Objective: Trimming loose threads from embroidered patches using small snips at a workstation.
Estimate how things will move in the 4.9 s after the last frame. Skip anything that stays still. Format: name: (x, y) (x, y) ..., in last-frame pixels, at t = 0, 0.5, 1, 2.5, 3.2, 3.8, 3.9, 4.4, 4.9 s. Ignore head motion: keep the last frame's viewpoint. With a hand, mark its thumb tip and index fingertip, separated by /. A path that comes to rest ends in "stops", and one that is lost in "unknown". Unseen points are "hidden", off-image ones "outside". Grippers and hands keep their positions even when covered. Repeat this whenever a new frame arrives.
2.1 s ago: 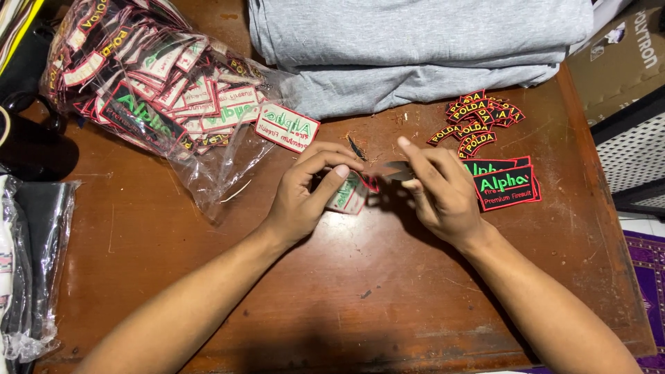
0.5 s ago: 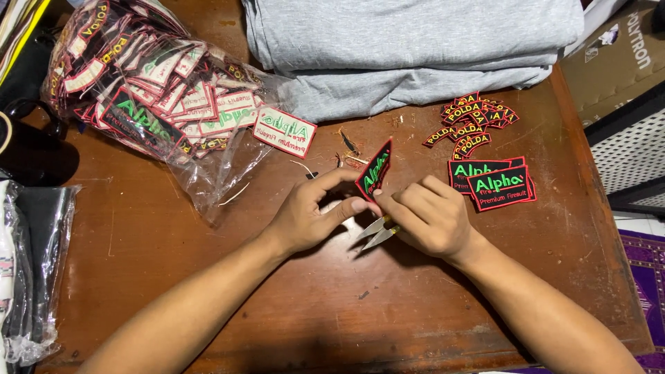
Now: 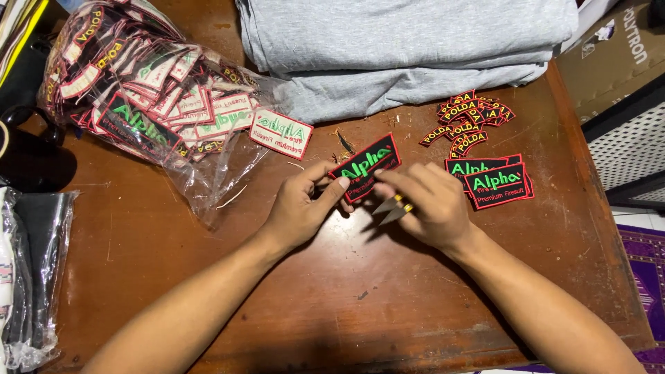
black Alpha embroidered patch with red border: (366, 169) (366, 183) (354, 173) (356, 176) (371, 210) (360, 168) (362, 167) (369, 175) (374, 179)
small yellow-handled thread snips: (396, 206) (416, 187) (432, 187) (411, 184) (404, 183) (389, 169) stops
left hand: (351, 181)/(358, 182) (346, 182)/(354, 186) (344, 171)/(344, 165) (335, 168)/(348, 163) (363, 207)/(367, 189) (348, 175)/(343, 157) (348, 174)/(347, 156) (347, 179)/(353, 161) (350, 183)/(353, 173)
right hand: (379, 189)/(376, 174) (397, 170)/(393, 173) (407, 163)/(407, 185) (383, 184)/(381, 195) (378, 188)/(377, 164) (382, 179)/(376, 157) (379, 180)/(373, 158) (379, 185)/(367, 163) (378, 185)/(364, 167)

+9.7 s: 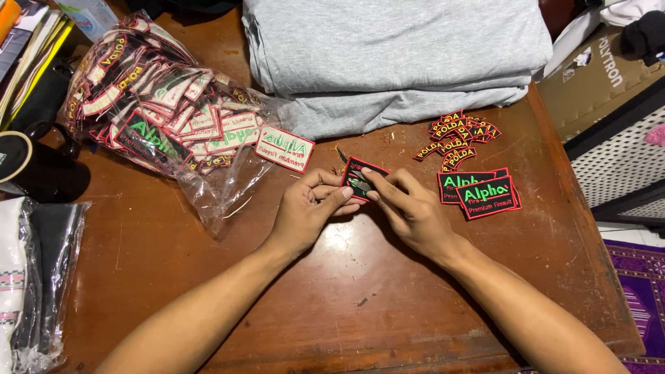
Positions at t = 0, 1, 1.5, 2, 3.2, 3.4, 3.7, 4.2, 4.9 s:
black Alpha embroidered patch with red border: (368, 183) (368, 183) (366, 196) (368, 203) (360, 228) (358, 229) (356, 232) (354, 236) (363, 218)
left hand: (351, 190)/(348, 183) (351, 188)/(350, 180) (348, 186)/(350, 182) (345, 183)/(349, 185) (351, 189)/(352, 202) (351, 190)/(352, 205) (352, 191)/(351, 208) (352, 193)/(348, 212) (357, 203)/(346, 162)
right hand: (373, 195)/(364, 176) (375, 196)/(364, 179) (371, 194)/(362, 179) (379, 188)/(370, 173) (376, 197)/(364, 189) (376, 197)/(364, 191) (376, 199)/(364, 192) (378, 199)/(366, 195) (381, 186)/(370, 181)

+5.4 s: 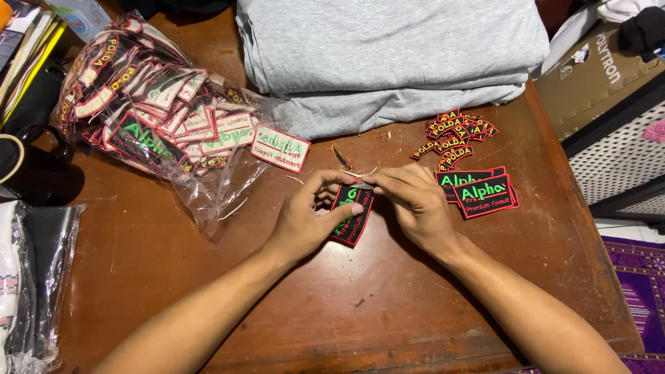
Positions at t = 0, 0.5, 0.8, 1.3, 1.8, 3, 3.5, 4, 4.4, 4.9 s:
left hand: (360, 207)/(350, 178) (355, 197)/(352, 182) (360, 193)/(358, 176) (352, 195)/(352, 184) stops

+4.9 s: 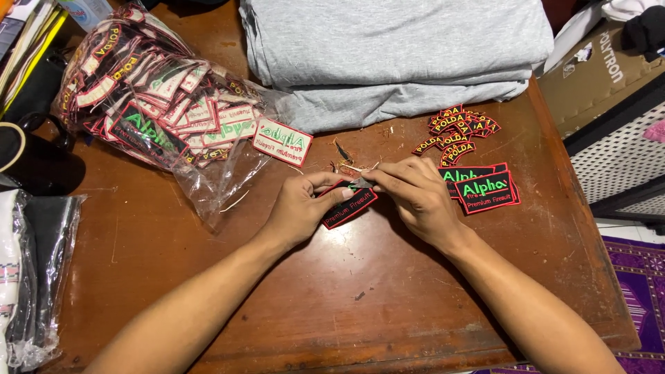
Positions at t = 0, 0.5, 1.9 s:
left hand: (352, 192)/(355, 178) (353, 191)/(356, 177) (349, 187)/(342, 186)

